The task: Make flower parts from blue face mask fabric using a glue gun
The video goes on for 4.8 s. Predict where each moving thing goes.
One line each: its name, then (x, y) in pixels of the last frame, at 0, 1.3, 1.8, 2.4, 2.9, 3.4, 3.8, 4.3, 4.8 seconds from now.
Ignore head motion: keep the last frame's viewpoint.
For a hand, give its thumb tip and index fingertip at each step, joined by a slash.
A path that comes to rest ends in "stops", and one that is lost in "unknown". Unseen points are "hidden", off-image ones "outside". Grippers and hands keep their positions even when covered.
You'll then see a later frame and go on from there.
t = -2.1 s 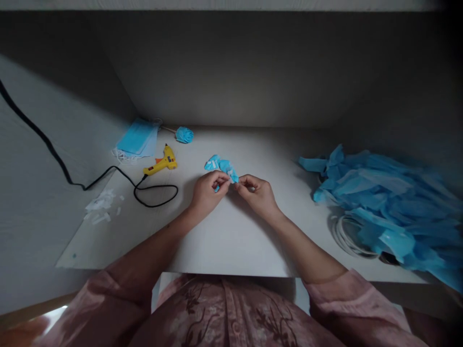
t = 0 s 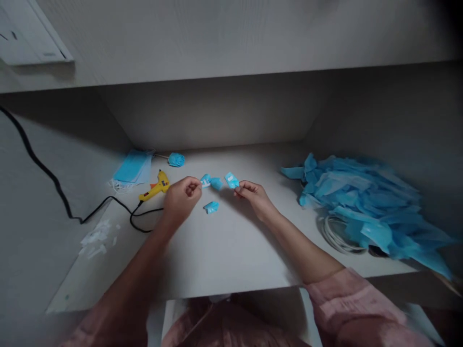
small blue mask-fabric petal with white tape: (232, 180) (221, 192) (219, 198) (221, 207) (219, 203) (220, 203) (221, 204) (220, 200) (218, 200)
left hand: (199, 187)/(200, 189) (188, 208)/(193, 205) (216, 192)/(213, 199) (220, 204)/(217, 207) (214, 197)/(214, 202) (216, 201)/(218, 204) (217, 203)/(218, 204) (212, 196)/(214, 198) (215, 200)/(212, 204)
right hand: (235, 188)/(237, 193) (224, 200)/(226, 203) (228, 195)/(221, 194) (225, 204)/(223, 207) (221, 203)/(224, 206) (222, 204)/(223, 207) (224, 205)/(224, 208) (225, 200)/(225, 203) (229, 195)/(225, 191)

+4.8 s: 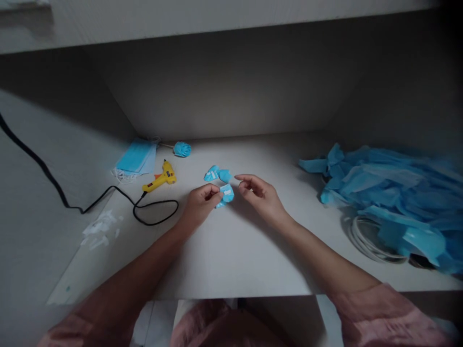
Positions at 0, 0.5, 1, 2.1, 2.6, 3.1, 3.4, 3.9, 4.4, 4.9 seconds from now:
right hand: (240, 189)/(235, 184) (234, 197)/(230, 197) (234, 198)/(231, 200) (237, 196)/(232, 199) (239, 196)/(234, 198) (243, 186)/(235, 187) (232, 197)/(232, 200) (233, 200)/(233, 204) (232, 199)/(232, 204) (234, 194)/(236, 199)

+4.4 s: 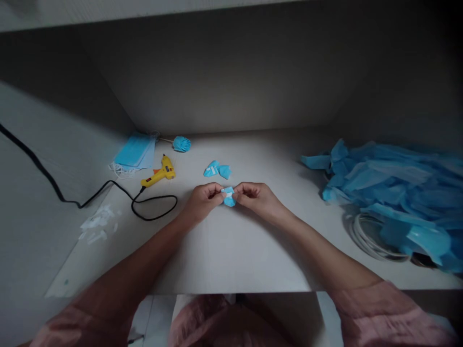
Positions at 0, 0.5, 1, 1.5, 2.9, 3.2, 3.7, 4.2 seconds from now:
right hand: (232, 195)/(231, 200) (234, 189)/(236, 195) (237, 187)/(233, 190) (234, 192)/(229, 194) (237, 188)/(237, 193) (240, 187)/(241, 193) (244, 183)/(246, 191) (240, 186)/(242, 191)

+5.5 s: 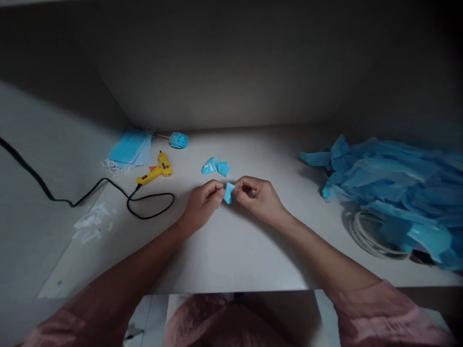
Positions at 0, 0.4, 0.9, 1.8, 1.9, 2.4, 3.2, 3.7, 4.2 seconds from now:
left hand: (223, 191)/(223, 198) (222, 188)/(222, 199) (221, 190)/(229, 182) (226, 190)/(230, 188) (226, 190)/(229, 190) (224, 192)/(224, 196) (226, 190)/(226, 193) (228, 191)/(228, 197) (221, 185)/(225, 188)
right hand: (237, 192)/(236, 197) (239, 190)/(237, 195) (241, 189)/(238, 193) (238, 192)/(235, 196) (237, 192)/(235, 197) (233, 195)/(231, 199) (228, 193)/(226, 178) (227, 195)/(224, 182) (230, 194)/(223, 183)

